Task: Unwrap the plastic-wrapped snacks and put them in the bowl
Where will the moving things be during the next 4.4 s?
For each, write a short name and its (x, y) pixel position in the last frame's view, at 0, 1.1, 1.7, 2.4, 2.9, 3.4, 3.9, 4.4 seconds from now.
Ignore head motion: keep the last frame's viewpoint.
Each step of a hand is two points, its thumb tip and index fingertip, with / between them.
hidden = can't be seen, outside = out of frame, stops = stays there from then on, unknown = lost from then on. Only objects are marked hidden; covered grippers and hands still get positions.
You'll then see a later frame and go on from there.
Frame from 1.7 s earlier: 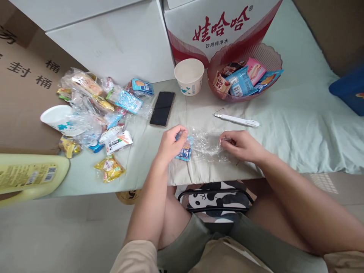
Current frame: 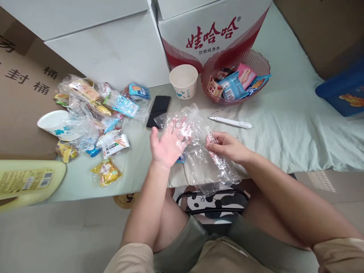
clear plastic wrap sheet: (199, 148) (201, 152) (208, 154) (205, 148) (210, 161) (206, 149) (201, 143) (204, 142)
left hand: (155, 122)/(179, 119) (188, 141)/(187, 139) (186, 134)/(189, 137) (194, 138)/(190, 133) (198, 152)/(201, 151) (195, 140)/(191, 133) (192, 134)/(186, 135) (184, 138)/(184, 135)
right hand: (202, 148)/(209, 148) (220, 134)/(220, 137) (216, 134)/(218, 121) (211, 138)/(213, 138) (208, 145)/(208, 147) (211, 132)/(217, 143) (209, 140)/(212, 141) (225, 129)/(219, 134)

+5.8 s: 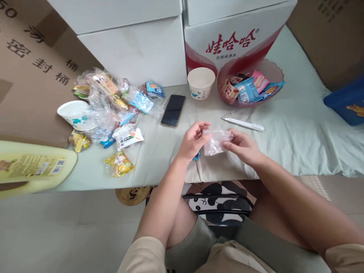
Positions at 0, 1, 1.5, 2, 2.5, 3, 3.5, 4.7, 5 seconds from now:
clear plastic wrap sheet: (216, 142) (195, 83) (197, 79) (200, 76) stops
white and red snack packet in plastic wrap: (129, 137) (129, 137) (129, 137) (132, 139) (219, 103) (212, 123) (206, 121) (203, 124) (205, 124)
dark red snack packet in plastic wrap: hidden hidden hidden (140, 144) (169, 116) stops
white utility knife: (243, 124) (243, 124) (243, 124) (243, 124) (243, 124) (243, 124) (242, 123) (237, 127) (236, 127)
left hand: (209, 133)/(209, 127) (195, 130)/(195, 133) (194, 134)/(196, 136) (205, 146)/(206, 138) (205, 142)/(209, 142) (216, 131)/(212, 121) (210, 127)/(201, 115) (199, 130)/(198, 122) (198, 130)/(199, 126)
right hand: (221, 143)/(224, 143) (192, 73)/(198, 78) (168, 73)/(172, 74) (142, 137)/(137, 137) (214, 114)/(218, 116) (223, 128)/(219, 130) (244, 125)/(241, 123) (234, 129)/(230, 129) (234, 130)/(230, 132)

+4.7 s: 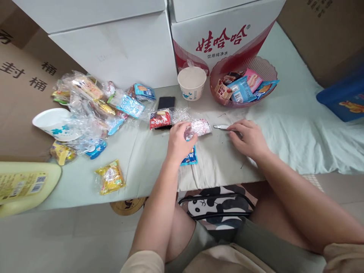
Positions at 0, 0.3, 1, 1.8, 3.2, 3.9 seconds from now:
white and red snack packet in plastic wrap: (198, 127) (200, 128) (204, 128) (205, 128) (209, 128) (209, 130)
white utility knife: (233, 129) (232, 129) (229, 133) (229, 138) (250, 127) (263, 129)
left hand: (193, 134)/(192, 125) (192, 134)/(193, 130) (196, 136)/(198, 132) (196, 137)/(199, 131) (189, 133)/(194, 129) (195, 128)/(197, 126)
right hand: (230, 131)/(226, 131) (230, 132)/(226, 134) (222, 142)/(220, 143) (225, 139)/(221, 140) (246, 125)/(242, 125) (224, 138)/(217, 131)

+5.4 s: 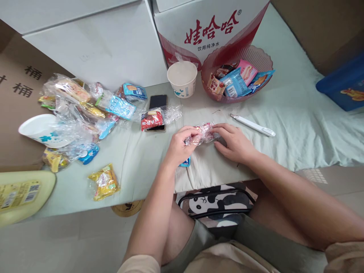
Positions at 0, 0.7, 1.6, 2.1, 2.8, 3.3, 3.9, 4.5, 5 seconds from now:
white and red snack packet in plastic wrap: (202, 135) (203, 135) (206, 128) (201, 127) (196, 129) (198, 131) stops
left hand: (199, 136)/(202, 138) (195, 135)/(197, 136) (178, 126)/(182, 131) unknown
right hand: (217, 143)/(209, 134) (218, 139)/(215, 138) (224, 132)/(224, 132) (234, 131)/(227, 124) (219, 139)/(220, 141) (218, 142)/(218, 145) (217, 143)/(213, 143) stops

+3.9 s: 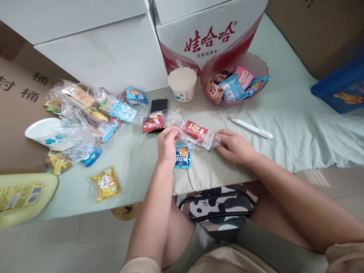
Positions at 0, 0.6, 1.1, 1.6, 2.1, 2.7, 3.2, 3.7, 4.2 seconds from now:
left hand: (178, 130)/(179, 134) (188, 133)/(190, 138) (192, 136)/(193, 140) (194, 138)/(196, 142) (192, 137)/(194, 141) (189, 135)/(190, 139) stops

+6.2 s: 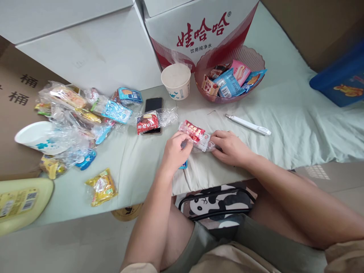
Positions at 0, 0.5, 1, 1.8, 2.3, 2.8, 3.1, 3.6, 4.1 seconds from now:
left hand: (190, 141)/(193, 143) (191, 144)/(194, 147) (190, 141)/(193, 145) (162, 127)/(165, 133) (158, 122)/(161, 135) (160, 125)/(161, 137) (168, 128)/(162, 128) (171, 130)/(159, 122) (171, 130)/(165, 125)
right hand: (212, 147)/(210, 148) (212, 148)/(210, 149) (212, 149)/(210, 149) (226, 139)/(219, 141) (223, 125)/(225, 120) (227, 121)/(224, 120) (228, 127)/(228, 113) (208, 145)/(202, 132) (211, 140)/(203, 132)

